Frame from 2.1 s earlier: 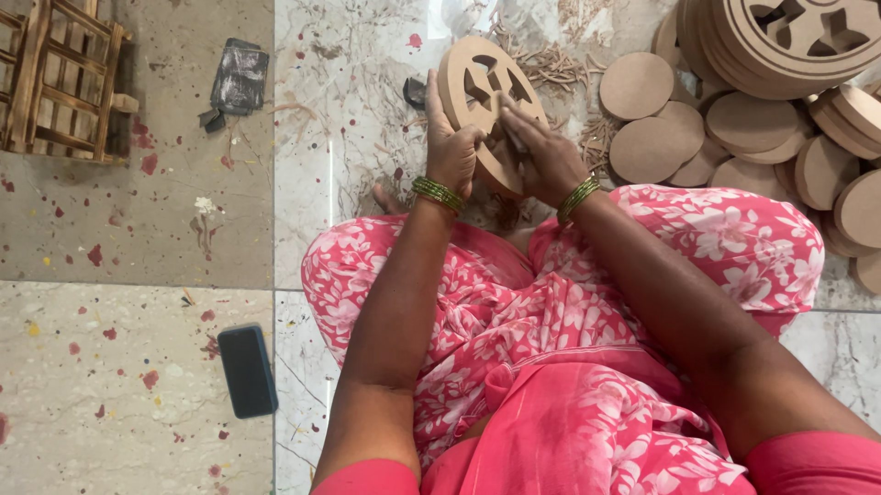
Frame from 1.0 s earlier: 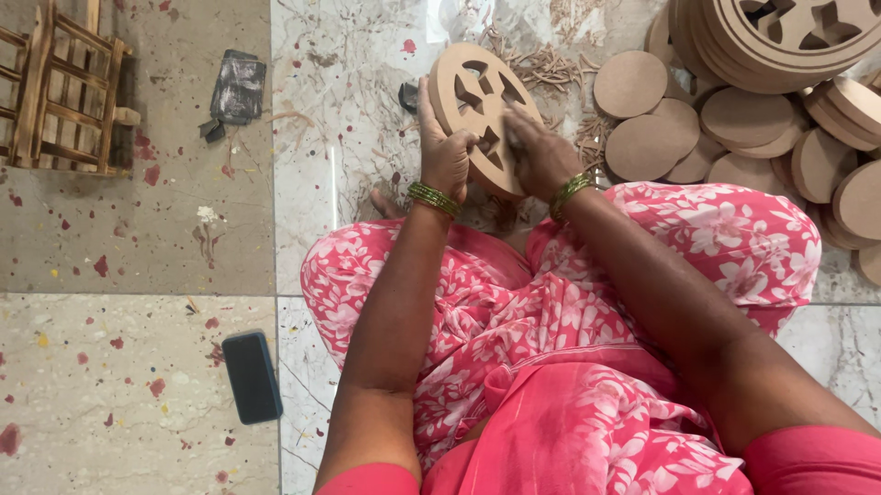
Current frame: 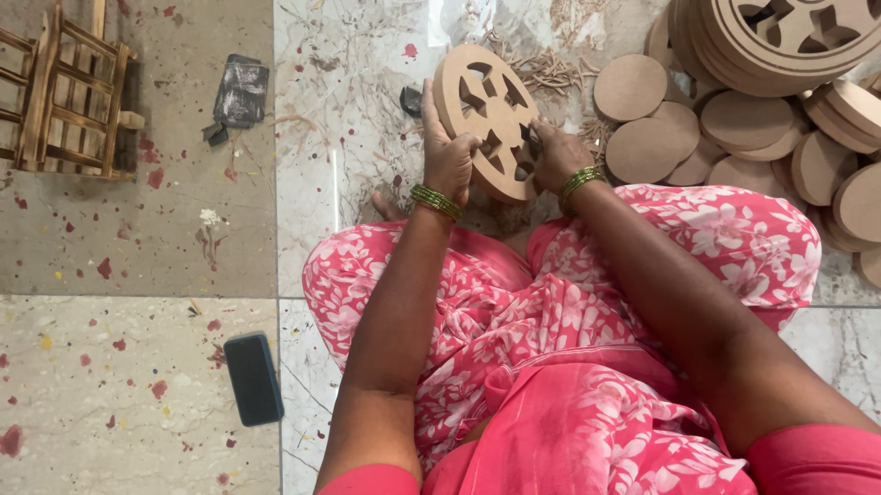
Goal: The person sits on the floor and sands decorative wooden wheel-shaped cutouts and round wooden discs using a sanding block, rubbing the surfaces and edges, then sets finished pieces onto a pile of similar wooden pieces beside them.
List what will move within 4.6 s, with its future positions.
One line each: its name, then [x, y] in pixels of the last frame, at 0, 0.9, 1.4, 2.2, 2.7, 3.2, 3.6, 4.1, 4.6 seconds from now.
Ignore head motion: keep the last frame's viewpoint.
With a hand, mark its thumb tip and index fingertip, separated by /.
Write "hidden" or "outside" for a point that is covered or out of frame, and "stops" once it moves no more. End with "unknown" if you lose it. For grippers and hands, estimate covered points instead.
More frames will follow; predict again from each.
dark piece of sandpaper: [530, 139] [528, 138] [527, 136] [525, 138] [526, 137] [513, 134] [520, 134] [496, 123] [496, 123]
right hand: [532, 150]/[525, 112] [529, 144]/[521, 108] [531, 146]/[520, 112] [526, 153]/[520, 114] [529, 156]/[523, 119] [518, 149]/[508, 113] [521, 153]/[515, 115] [500, 160]/[497, 120] [507, 165]/[500, 120]

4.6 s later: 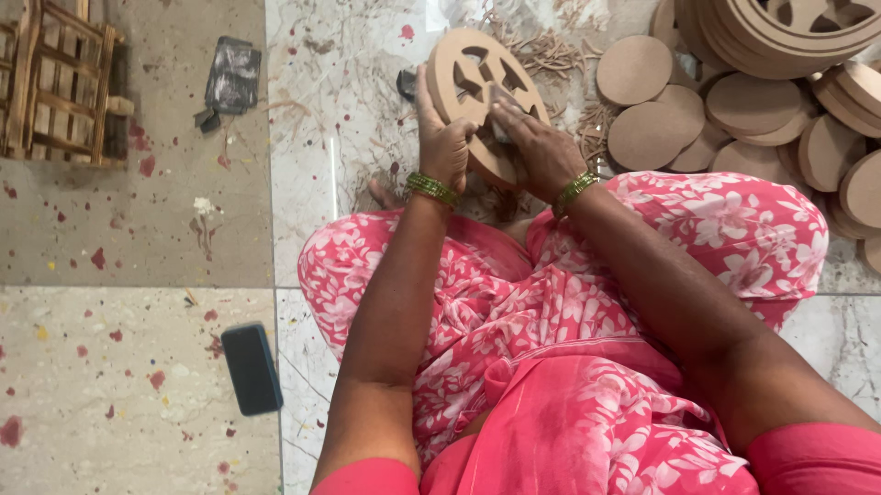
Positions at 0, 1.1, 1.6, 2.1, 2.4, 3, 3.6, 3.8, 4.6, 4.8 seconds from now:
wooden wheel with star-shaped cutouts: [486, 104] [532, 112] [555, 130] [549, 132] [538, 140] [529, 159] [568, 66] [745, 57] outside outside
dark piece of sandpaper: [496, 109] [585, 51] [539, 115] [546, 60] [564, 61] [598, 64] [642, 68] [757, 50] hidden hidden
plain round wooden disc: [867, 188] [867, 188] [867, 188] [867, 188] [867, 188] [867, 188] [867, 188] [867, 188] [867, 188] outside
left hand: [471, 124]/[424, 62] [514, 145]/[498, 80] [515, 144]/[511, 132] [510, 147]/[507, 116] [501, 151]/[491, 136] [512, 160]/[501, 138] [446, 76]/[449, 49] [484, 104]/[460, 55] [454, 127]/[446, 103] [458, 129]/[451, 103]
right hand: [507, 152]/[500, 105] [599, 112]/[598, 66] [524, 180]/[519, 101] [546, 59]/[528, 54] [503, 122]/[486, 99] [511, 121]/[494, 115] [648, 46]/[620, 47] [794, 28]/[765, 29] outside/[879, 102] [830, 165]/[837, 167]

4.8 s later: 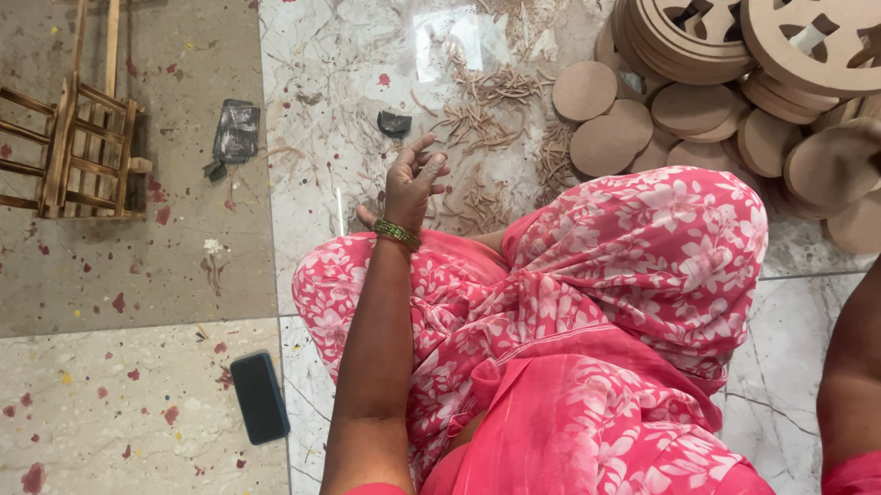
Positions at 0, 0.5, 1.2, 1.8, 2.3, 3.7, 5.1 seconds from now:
dark piece of sandpaper: hidden hidden [556, 108] [500, 160] [499, 164] hidden hidden
plain round wooden disc: [831, 166] [837, 161] [486, 166] [495, 182] [495, 189] [492, 184] [489, 176]
left hand: [440, 158]/[432, 137] [450, 161]/[444, 140] [488, 171]/[485, 157] [506, 200]/[502, 181] [508, 198]/[502, 187] [507, 192]/[500, 177] [511, 188]/[507, 170]
right hand: [792, 158]/[800, 159] [804, 196]/[812, 194] [525, 107]/[532, 96] [506, 144]/[499, 166] [498, 156]/[496, 167] [502, 148]/[499, 149] [511, 151]/[496, 137]

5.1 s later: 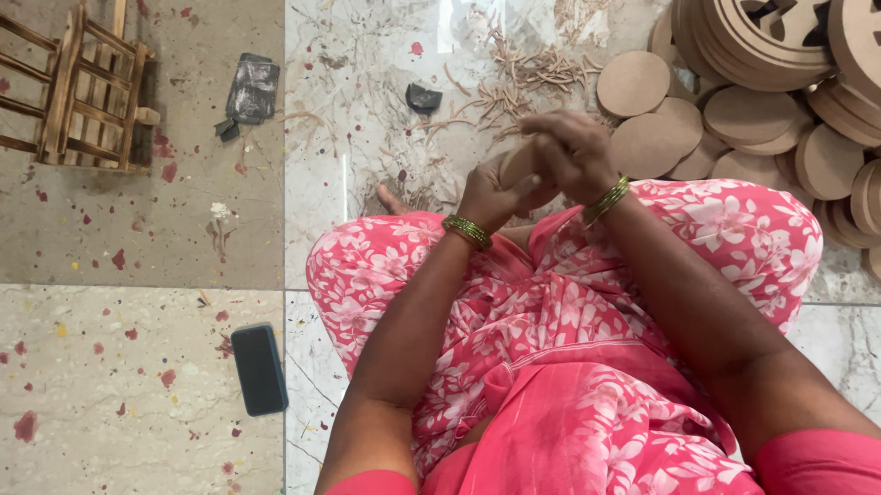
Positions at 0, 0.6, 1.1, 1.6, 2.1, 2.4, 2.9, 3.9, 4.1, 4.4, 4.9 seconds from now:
left hand: [536, 179]/[533, 159] [538, 185]/[536, 159] [523, 164]/[520, 162] [534, 173]/[533, 152] [531, 173]/[518, 147] [534, 175]/[530, 147] [524, 162]/[517, 149] [536, 176]/[537, 157] [528, 170]/[524, 149] stops
right hand: [542, 141]/[528, 124] [534, 135]/[514, 124] [520, 151]/[507, 132] [530, 133]/[513, 118] [539, 128]/[525, 106] [550, 112]/[526, 115] [543, 129]/[531, 107] [532, 135]/[514, 121] [533, 136]/[520, 116] [579, 99]/[555, 94] [548, 124]/[535, 104]

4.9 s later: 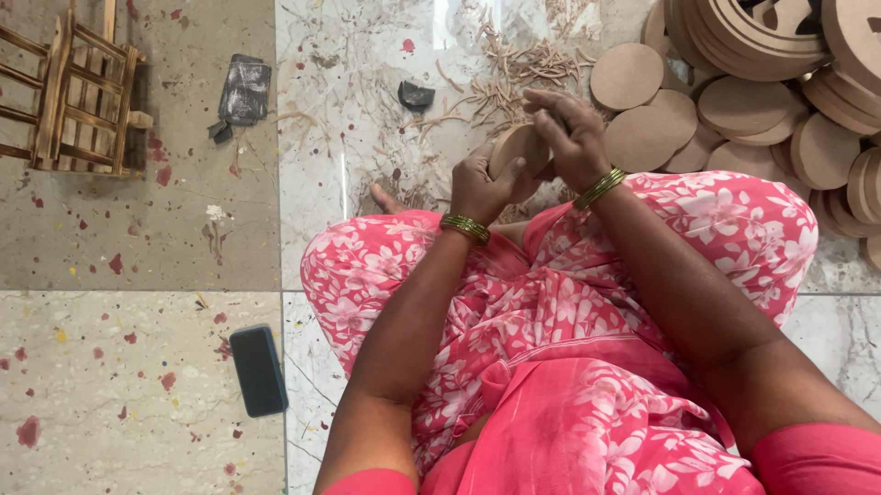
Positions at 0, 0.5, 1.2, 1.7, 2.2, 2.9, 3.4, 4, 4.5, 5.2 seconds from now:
dark piece of sandpaper: [555, 129] [557, 139] [560, 151] hidden hidden [562, 131] [562, 132] [544, 119] [550, 139] [572, 120]
plain round wooden disc: [518, 157] [514, 168] [516, 150] [519, 170] [524, 165] [489, 139] [487, 138] [534, 165] [528, 158] [534, 152]
left hand: [523, 159]/[513, 148] [528, 172]/[523, 153] [516, 156]/[507, 140] [536, 175]/[531, 150] [532, 179]/[531, 146] [482, 134]/[473, 119] [479, 133]/[460, 121] [532, 173]/[534, 143] [526, 165]/[523, 135] [526, 161]/[523, 134]
right hand: [542, 119]/[529, 99] [526, 131]/[511, 120] [566, 95]/[542, 91] [527, 131]/[510, 117] [530, 123]/[513, 105] [556, 120]/[548, 93] [562, 126]/[552, 105] [539, 120]/[520, 103] [547, 113]/[531, 90] [580, 91]/[555, 78]

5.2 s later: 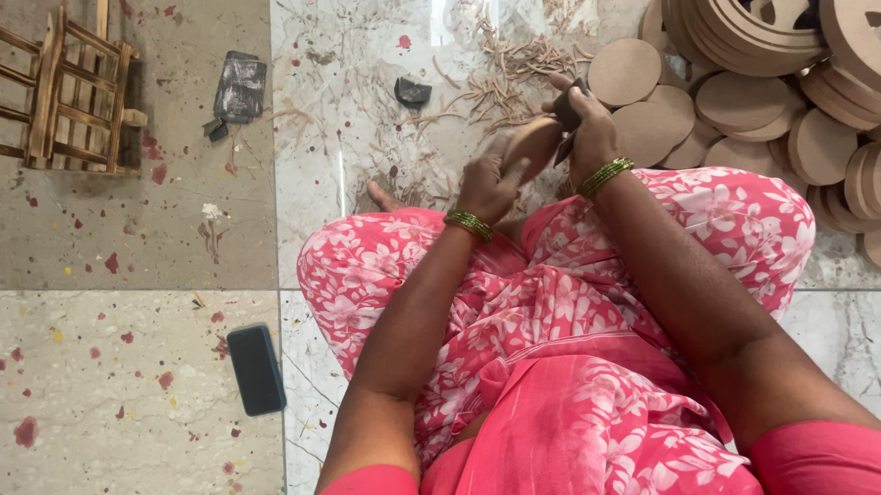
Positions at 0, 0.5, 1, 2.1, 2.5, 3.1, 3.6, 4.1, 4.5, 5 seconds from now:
dark piece of sandpaper: [570, 117] [543, 137] hidden hidden hidden hidden [547, 167] [543, 168] hidden hidden
plain round wooden disc: [531, 148] [523, 159] [522, 160] [524, 167] [524, 168] [524, 176] [517, 140] [527, 166] [527, 168] [509, 158]
left hand: [524, 158]/[521, 130] [536, 172]/[528, 154] [525, 168]/[526, 142] [523, 179]/[529, 147] [529, 182]/[528, 150] [530, 189]/[531, 169] [518, 153]/[509, 139] [526, 171]/[541, 143] [526, 181]/[536, 151] [520, 166]/[518, 142]
right hand: [577, 87]/[553, 74] [539, 113]/[522, 90] [533, 117]/[518, 93] [526, 124]/[514, 89] [519, 132]/[508, 95] [513, 139]/[498, 111] [554, 107]/[531, 107] [537, 113]/[520, 89] [530, 123]/[516, 93] [509, 144]/[493, 110]

